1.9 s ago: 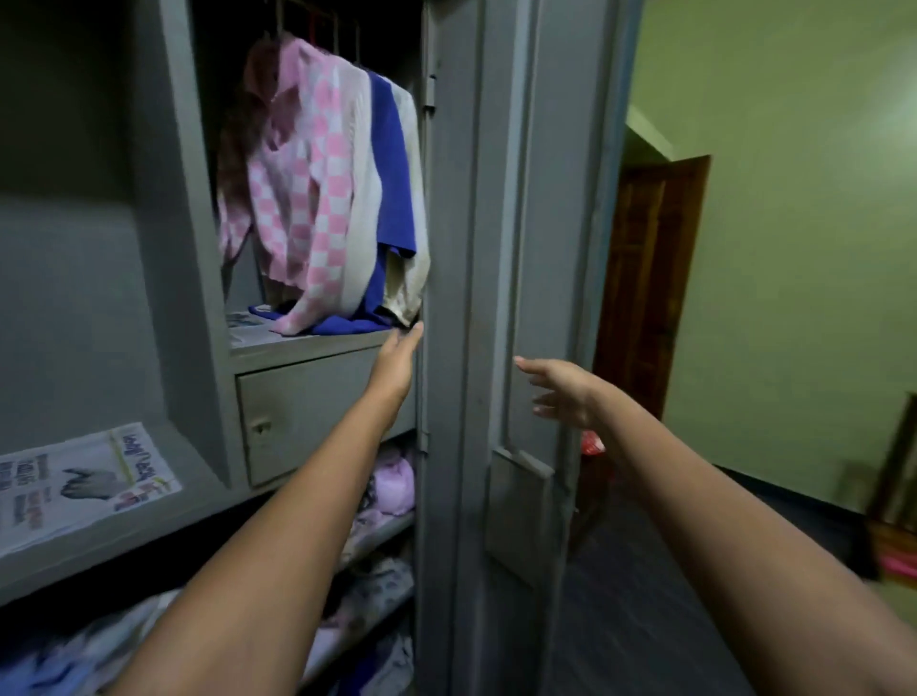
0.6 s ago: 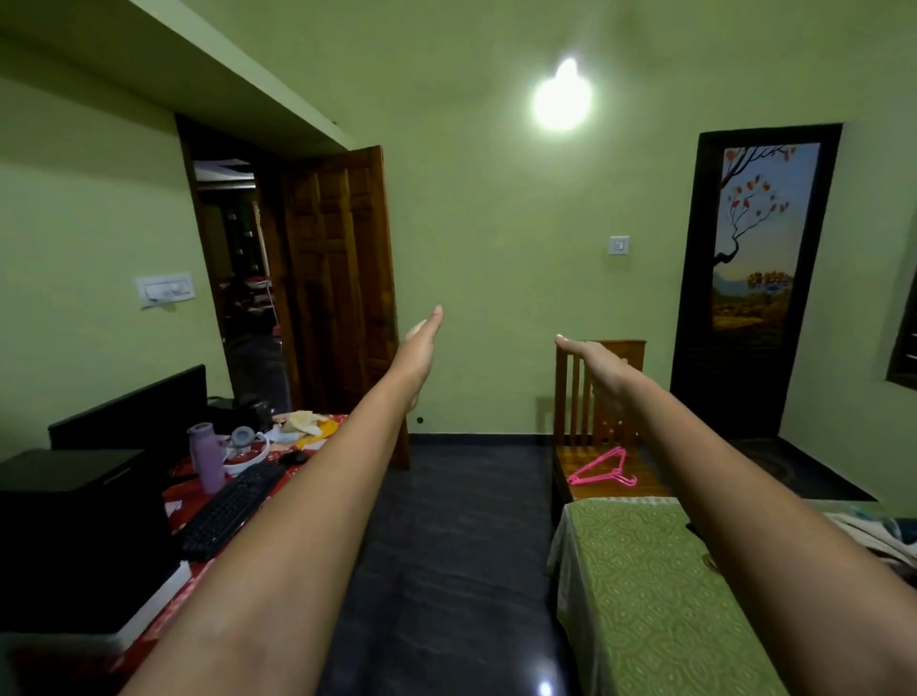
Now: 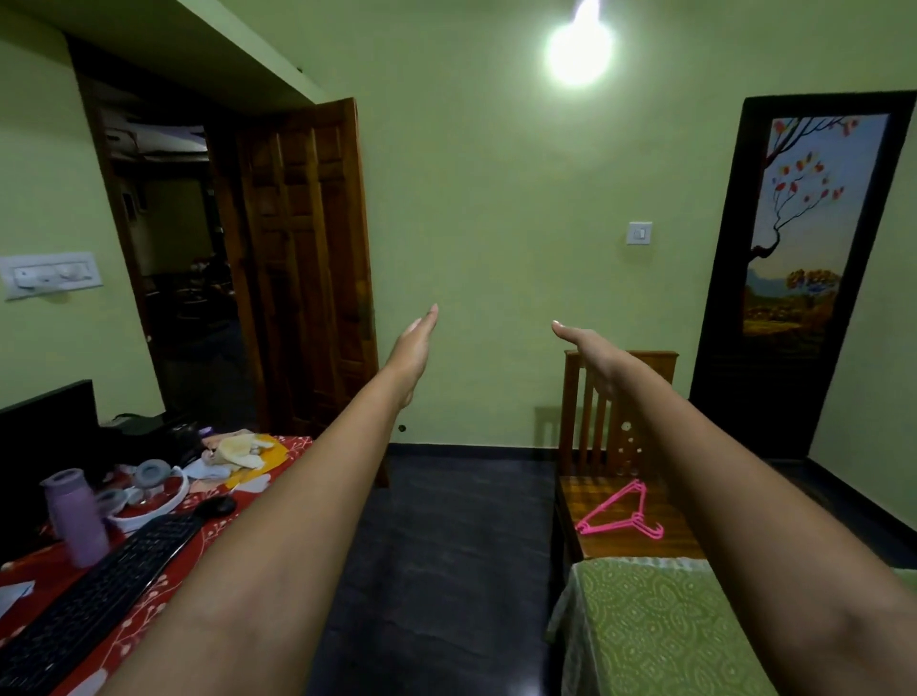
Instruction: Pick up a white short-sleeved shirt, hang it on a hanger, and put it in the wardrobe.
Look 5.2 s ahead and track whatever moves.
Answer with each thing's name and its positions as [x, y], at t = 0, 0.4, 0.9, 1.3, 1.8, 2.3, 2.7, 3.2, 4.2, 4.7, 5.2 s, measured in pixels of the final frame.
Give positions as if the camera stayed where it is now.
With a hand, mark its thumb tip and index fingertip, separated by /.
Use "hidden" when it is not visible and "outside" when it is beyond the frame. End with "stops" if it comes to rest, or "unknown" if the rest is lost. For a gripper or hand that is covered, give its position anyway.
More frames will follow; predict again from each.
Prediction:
white short-sleeved shirt: outside outside outside outside outside outside outside [839, 678] outside [787, 673] [793, 642]
left hand: [437, 305]/[426, 314] [496, 284]/[491, 291] [635, 265]/[642, 277] [720, 295]/[735, 308] [807, 365]/[809, 382] [824, 549]/[825, 557] [833, 641]/[832, 643] [730, 611]/[723, 610] [811, 626]/[808, 620] [831, 564]/[877, 583] [791, 487]/[773, 485]
right hand: [548, 321]/[570, 331] [574, 298]/[594, 309] [737, 294]/[781, 313] [824, 333]/[877, 363] outside [885, 618]/[893, 641] [867, 653]/[867, 671] [766, 680]/[772, 692] [854, 625]/[855, 650] [854, 597]/[858, 585] [853, 582]/[854, 584]

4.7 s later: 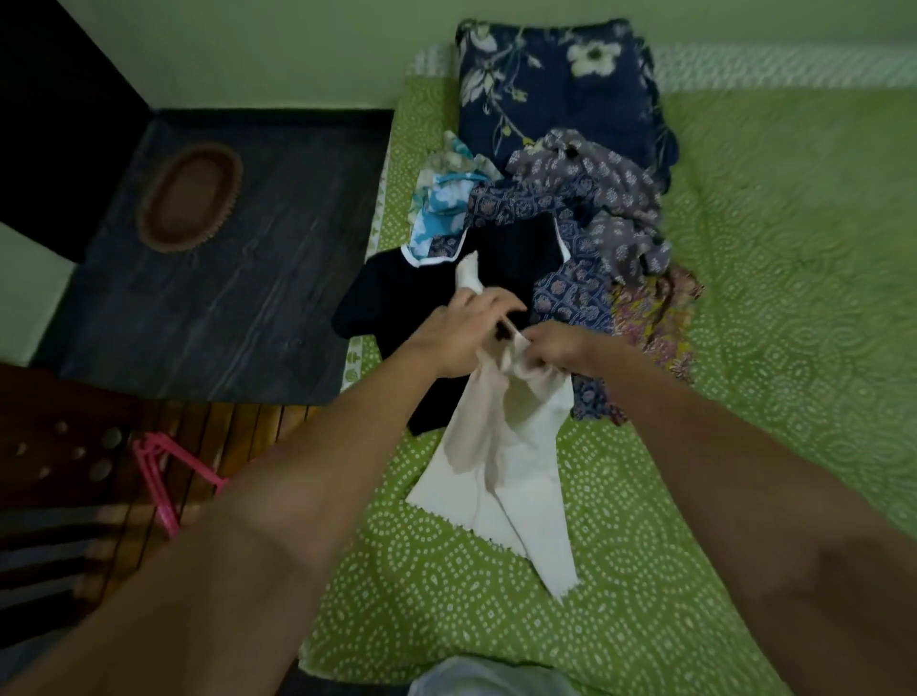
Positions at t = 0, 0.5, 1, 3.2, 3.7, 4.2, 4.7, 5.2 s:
white short-sleeved shirt: [504, 438] [527, 461] [522, 577] [520, 472] [520, 472] [520, 472] [526, 501] [547, 501]
pink plastic hanger: [165, 474] [165, 474] [165, 474] [188, 521] [377, 448] [583, 438] [576, 425] [574, 407]
left hand: [476, 351]/[520, 320] [429, 404]/[403, 435] outside [170, 542]/[169, 536] [362, 478]/[357, 478] [508, 408]/[509, 388] [467, 374]/[464, 349] [543, 401]/[531, 367]
right hand: [532, 368]/[534, 359] [691, 484]/[676, 470] outside [220, 524]/[225, 529] [412, 428]/[395, 450] [617, 433]/[601, 449] [604, 417]/[596, 432] [578, 375]/[573, 400]

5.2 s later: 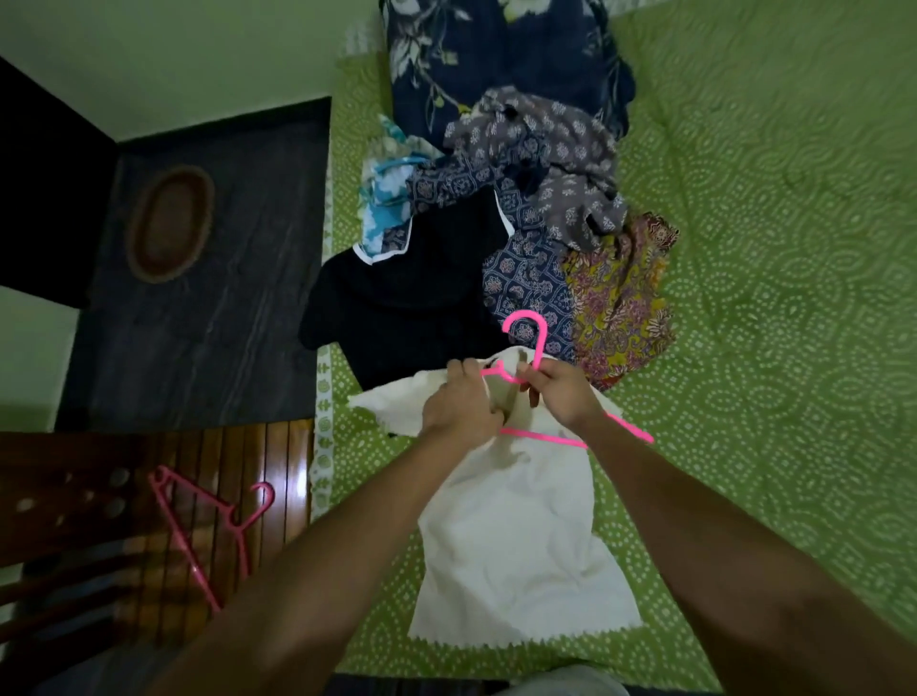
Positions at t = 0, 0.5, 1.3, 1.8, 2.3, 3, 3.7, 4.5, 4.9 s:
white short-sleeved shirt: [509, 495] [493, 585] outside outside outside hidden hidden hidden hidden
pink plastic hanger: [519, 399] [573, 415] hidden hidden hidden hidden hidden hidden hidden
left hand: [485, 399]/[471, 364] [519, 420]/[519, 401] unknown
right hand: [521, 364]/[518, 391] [621, 383]/[635, 380] outside outside unknown

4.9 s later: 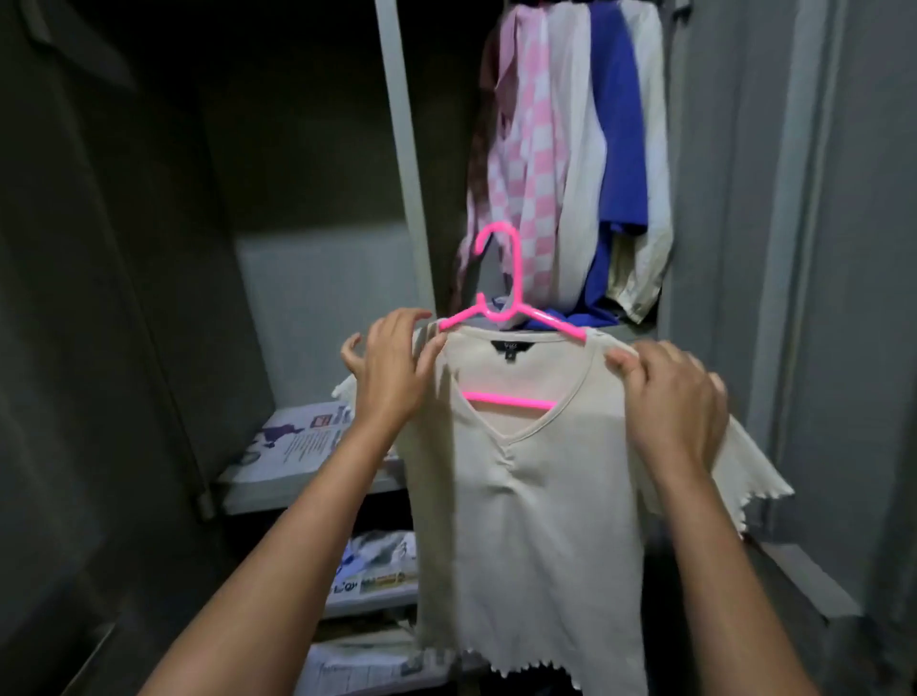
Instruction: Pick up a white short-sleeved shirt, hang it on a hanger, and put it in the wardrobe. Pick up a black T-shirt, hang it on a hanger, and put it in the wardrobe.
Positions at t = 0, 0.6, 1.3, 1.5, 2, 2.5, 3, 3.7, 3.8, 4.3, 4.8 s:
white short-sleeved shirt: [530, 502] [529, 255] [486, 179] [489, 192] [484, 198] [493, 191] [493, 191] [493, 191] hidden hidden hidden
pink plastic hanger: [509, 344] [496, 74] [464, 44] [461, 49] [452, 57] [456, 42] [456, 42] hidden hidden hidden hidden
left hand: [433, 330]/[428, 316] [426, 162]/[399, 133] [442, 113]/[396, 63] [441, 114]/[395, 62] [441, 138]/[398, 83] [423, 266]/[395, 256] [514, 302]/[500, 302] unknown
right hand: [621, 350]/[631, 364] [588, 28]/[617, 35] [522, 6]/[519, 6] [516, 11]/[514, 9] [505, 58]/[528, 34] [499, 282]/[514, 288] [628, 334]/[686, 332] unknown

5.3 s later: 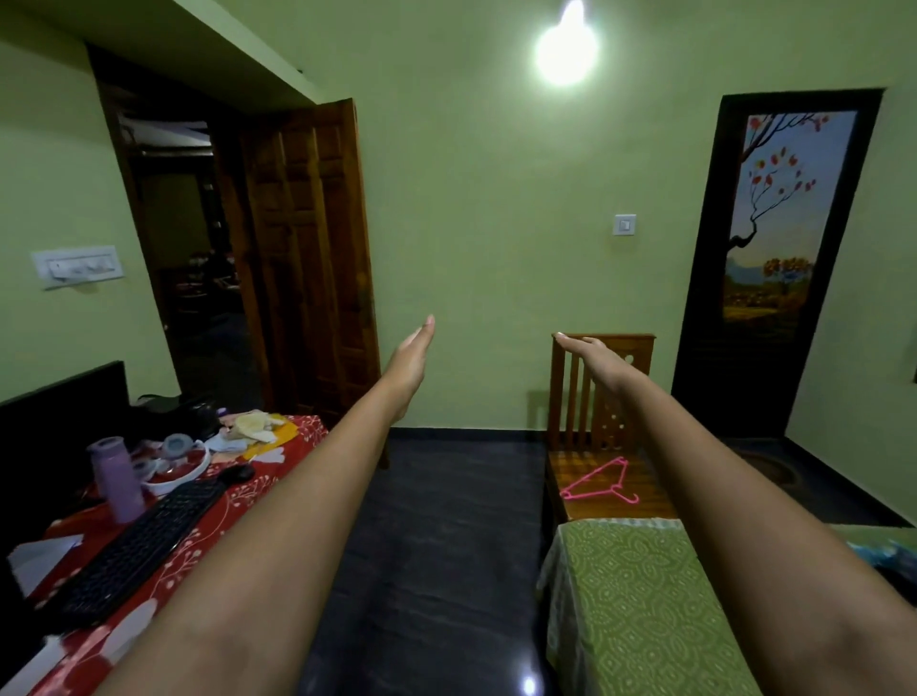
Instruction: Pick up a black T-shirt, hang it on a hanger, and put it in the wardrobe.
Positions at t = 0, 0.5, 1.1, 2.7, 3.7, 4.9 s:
black T-shirt with white trim: [786, 576] [786, 576] [786, 576] [797, 582] [695, 598] [715, 492]
left hand: [432, 313]/[424, 320] [477, 268]/[474, 275] [610, 249]/[620, 257] [741, 561]/[721, 559] [703, 554]/[696, 552] [752, 440]/[753, 439]
right hand: [553, 328]/[577, 334] [553, 283]/[572, 290] [689, 279]/[726, 294] [791, 616]/[816, 650] [759, 591]/[776, 601] [743, 480]/[761, 482]

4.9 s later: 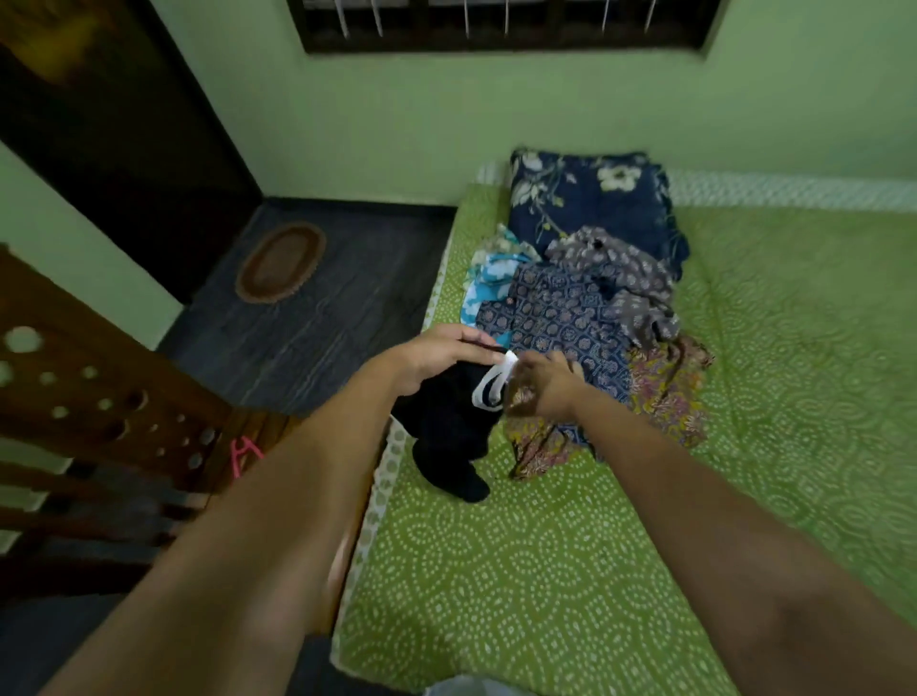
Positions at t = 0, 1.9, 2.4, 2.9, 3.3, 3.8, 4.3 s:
black T-shirt with white trim: [451, 423] [524, 528] [529, 528] [529, 528] [529, 528] [529, 528] [536, 520]
pink plastic hanger: [244, 455] [244, 455] [266, 478] [281, 493] [480, 460] [569, 469] [583, 470]
left hand: [500, 359]/[500, 356] [278, 512]/[273, 509] unknown
right hand: [512, 409]/[513, 380] [404, 482]/[422, 485] unknown

